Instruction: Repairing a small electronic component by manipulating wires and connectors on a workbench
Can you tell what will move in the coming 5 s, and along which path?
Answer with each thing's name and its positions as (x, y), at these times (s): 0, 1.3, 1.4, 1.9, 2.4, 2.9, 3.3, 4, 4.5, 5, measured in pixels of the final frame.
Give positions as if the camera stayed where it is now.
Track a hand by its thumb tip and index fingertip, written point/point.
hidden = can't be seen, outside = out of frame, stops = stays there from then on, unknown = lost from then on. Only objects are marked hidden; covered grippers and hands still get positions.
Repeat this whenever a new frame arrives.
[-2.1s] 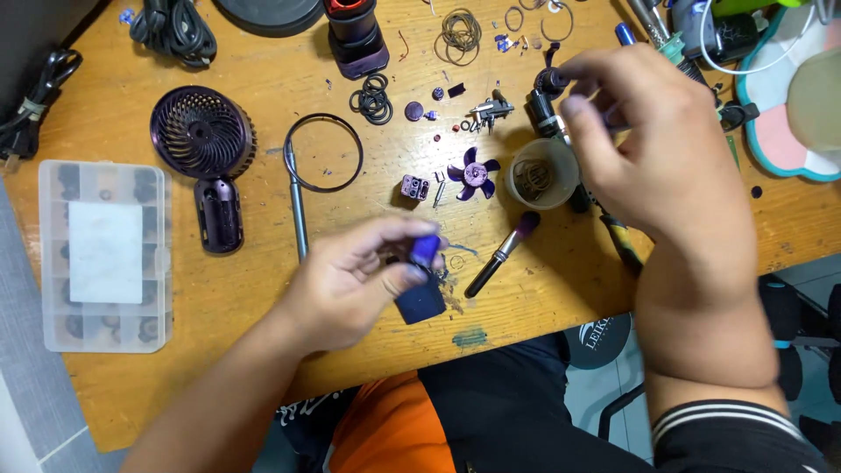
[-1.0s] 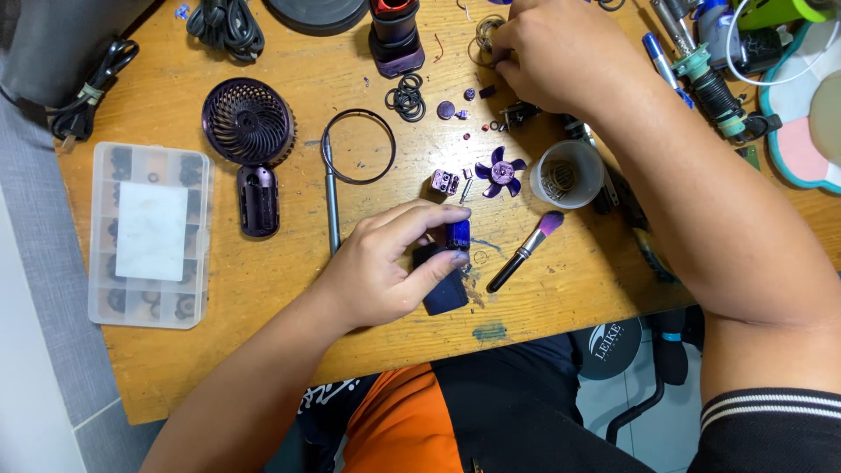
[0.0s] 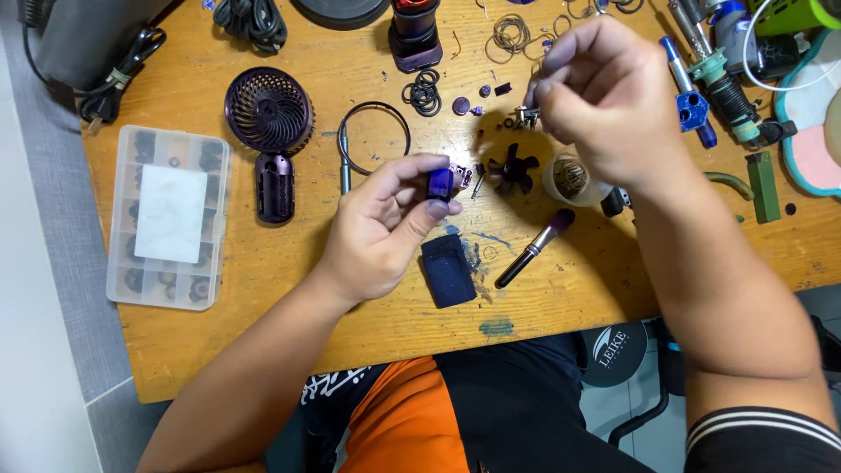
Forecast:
small glossy blue-purple component: (439, 184) (452, 201) (458, 207) (460, 207) (469, 213) (472, 213) (468, 214) (465, 219) (463, 234) (465, 235)
thin tan rubber band: (536, 83) (504, 172) (488, 185) (473, 204) (477, 211) (484, 215) (480, 210) (478, 210) (476, 225) (475, 235)
left hand: (444, 210)/(444, 166) (453, 227)/(459, 179) (457, 232)/(461, 182) (462, 222)/(463, 180) (457, 232)/(464, 189) (464, 231)/(478, 200) (462, 228)/(477, 202) (464, 233)/(467, 201) (463, 244)/(470, 221) (471, 246)/(475, 220)
right hand: (534, 87)/(547, 72) (526, 188)/(541, 107) (511, 200)/(534, 119) (472, 219)/(496, 172) (484, 227)/(505, 179) (482, 226)/(504, 166) (480, 227)/(494, 162) (479, 226)/(492, 159) (473, 241)/(477, 174) (474, 246)/(470, 186)

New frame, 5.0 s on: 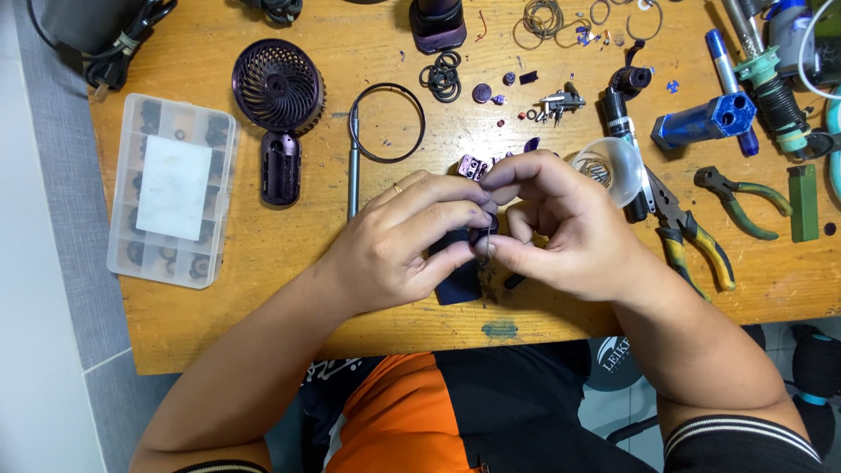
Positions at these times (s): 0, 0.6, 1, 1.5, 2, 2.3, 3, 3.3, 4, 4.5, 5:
small glossy blue-purple component: (478, 234) (458, 198) (451, 182) (453, 183) (471, 211) (487, 245) (481, 229) (478, 222) (474, 226) (462, 190) (462, 181)
thin tan rubber band: (489, 234) (467, 206) (462, 209) (457, 205) (482, 204) (495, 232) (489, 216) (487, 215) (485, 221) (472, 203) (465, 196)
left hand: (484, 246)/(490, 219) (461, 231)/(444, 177) (458, 205)/(444, 163) (452, 196)/(450, 166) (464, 223)/(477, 193) (477, 259)/(492, 227) (475, 250)/(479, 213) (476, 238)/(478, 202) (474, 237)/(484, 205) (459, 204)/(458, 169) (463, 194)/(460, 160)
right hand: (486, 245)/(487, 181) (482, 230)/(481, 229) (468, 236)/(459, 243) (458, 224)/(456, 239) (494, 214)/(498, 225) (500, 224)/(514, 244) (498, 207)/(494, 216) (502, 207)/(493, 206) (498, 219)/(488, 217) (493, 221)/(484, 218) (472, 212)/(464, 211)

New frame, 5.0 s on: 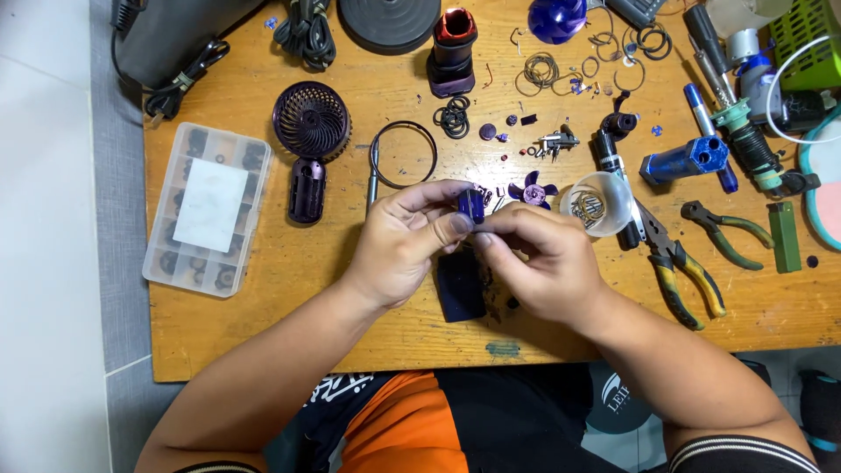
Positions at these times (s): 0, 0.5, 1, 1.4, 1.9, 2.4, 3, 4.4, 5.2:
small glossy blue-purple component: (470, 206) (480, 229) (491, 245) (485, 242) (485, 249) (478, 218) (488, 236) (473, 220) (498, 267)
thin tan rubber band: (473, 219) (482, 230) (498, 226) (493, 233) (493, 242) (487, 225) (494, 240) (477, 226) (516, 244)
left hand: (471, 218)/(469, 189) (475, 243)/(485, 209) (490, 261)/(495, 223) (485, 259)/(492, 225) (484, 259)/(492, 237) (478, 230)/(478, 200) (484, 246)/(482, 216) (477, 233)/(474, 199) (490, 278)/(501, 241)
right hand: (480, 233)/(473, 232) (496, 230)/(519, 206) (528, 210)/(533, 167) (510, 236)/(521, 229) (513, 237)/(527, 242) (498, 245)/(516, 252) (496, 255)/(497, 254) (490, 241)/(503, 225) (535, 198)/(528, 158)

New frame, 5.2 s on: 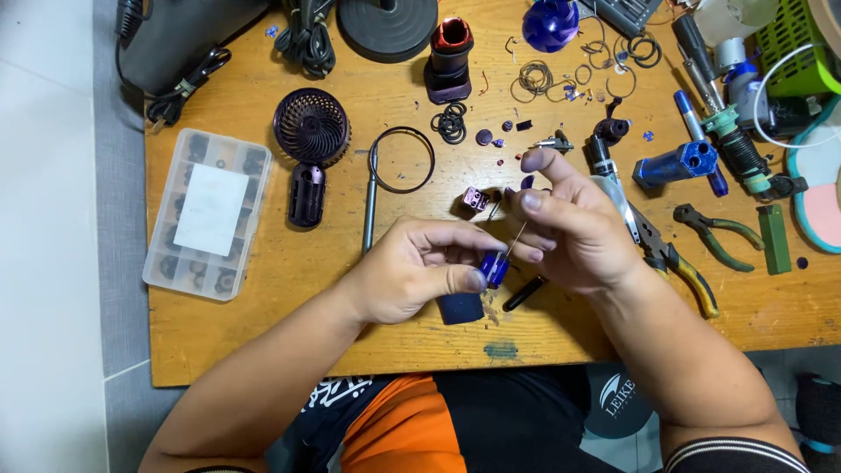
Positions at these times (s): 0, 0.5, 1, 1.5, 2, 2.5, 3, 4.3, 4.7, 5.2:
small glossy blue-purple component: (494, 268) (485, 241) (480, 225) (475, 218) (467, 229) (488, 254) (479, 238) (481, 236) (468, 219) (461, 210)
thin tan rubber band: (511, 246) (492, 233) (487, 236) (476, 225) (467, 232) (497, 244) (486, 235) (492, 233) (475, 222) (462, 212)
left hand: (486, 279)/(496, 243) (485, 258)/(491, 230) (482, 242)/(477, 204) (475, 230)/(472, 197) (458, 243)/(467, 208) (487, 267)/(494, 227) (482, 254)/(484, 220) (482, 238)/(482, 214) (468, 230)/(462, 200) (454, 219)/(456, 189)
right hand: (529, 201)/(523, 162) (533, 225)/(523, 150) (503, 261)/(520, 244) (481, 245)/(507, 241) (478, 252)/(490, 226) (526, 212)/(520, 173) (525, 247)/(529, 206) (504, 245)/(526, 254) (507, 247)/(523, 265) (469, 259)/(476, 265)

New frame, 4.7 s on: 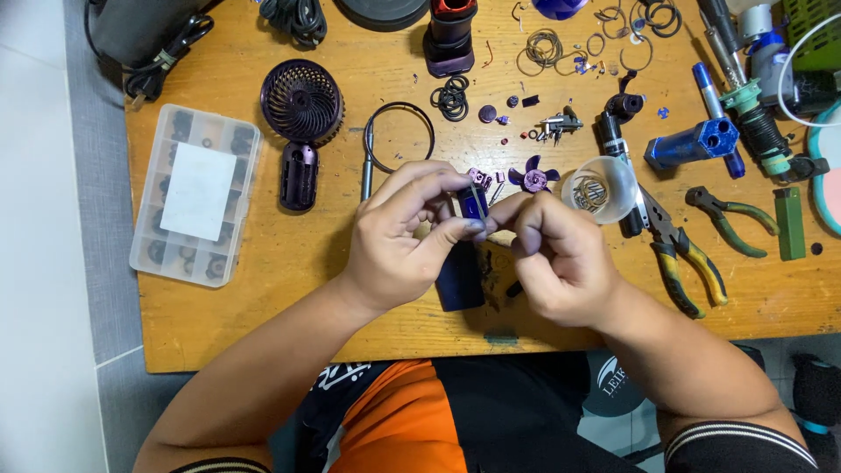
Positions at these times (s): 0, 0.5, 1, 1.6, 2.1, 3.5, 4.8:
small glossy blue-purple component: (470, 204) (462, 193) (473, 202) (474, 217) (467, 225) (479, 215) hidden
thin tan rubber band: (478, 208) (464, 196) (472, 204) (472, 223) (477, 242) (491, 206) (494, 217)
left hand: (471, 215)/(464, 183) (456, 203)/(458, 170) (464, 210)/(468, 179) (464, 221)/(478, 188) (454, 230)/(478, 202) (475, 226)/(480, 198) (465, 232)/(486, 211)
right hand: (512, 233)/(528, 253) (471, 247)/(478, 253) (484, 226)/(487, 214) (462, 299)/(466, 263) (505, 239)/(499, 247) (614, 204)/(479, 188) (502, 213)/(483, 199)

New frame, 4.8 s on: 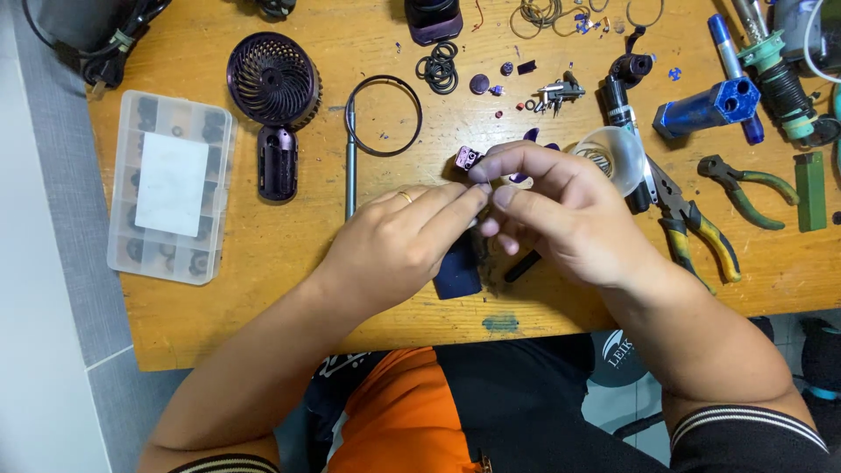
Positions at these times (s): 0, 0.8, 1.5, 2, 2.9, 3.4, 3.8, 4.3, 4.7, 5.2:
small glossy blue-purple component: hidden hidden (468, 250) (472, 268) (471, 265) (452, 217) (458, 214) (467, 206) (469, 213) (470, 206)
thin tan rubber band: (488, 197) (490, 192) (487, 245) (481, 268) (480, 258) (454, 209) (459, 208) (469, 201) (475, 206) (483, 200)
left hand: (457, 215)/(479, 192) (442, 225)/(478, 199) (459, 256)/(488, 242) (468, 283)/(470, 264) (459, 271)/(467, 252) (440, 227)/(459, 198) (444, 224)/(467, 180) (458, 221)/(470, 181) (463, 237)/(473, 191) (472, 229)/(473, 185)
right hand: (496, 193)/(476, 178) (503, 190)/(511, 207) (503, 213)/(514, 236) (493, 242)/(512, 260) (502, 245)/(502, 252) (504, 246)/(468, 197) (480, 231)/(465, 187) (486, 201)/(472, 179) (496, 198)/(501, 178) (493, 190)/(513, 169)

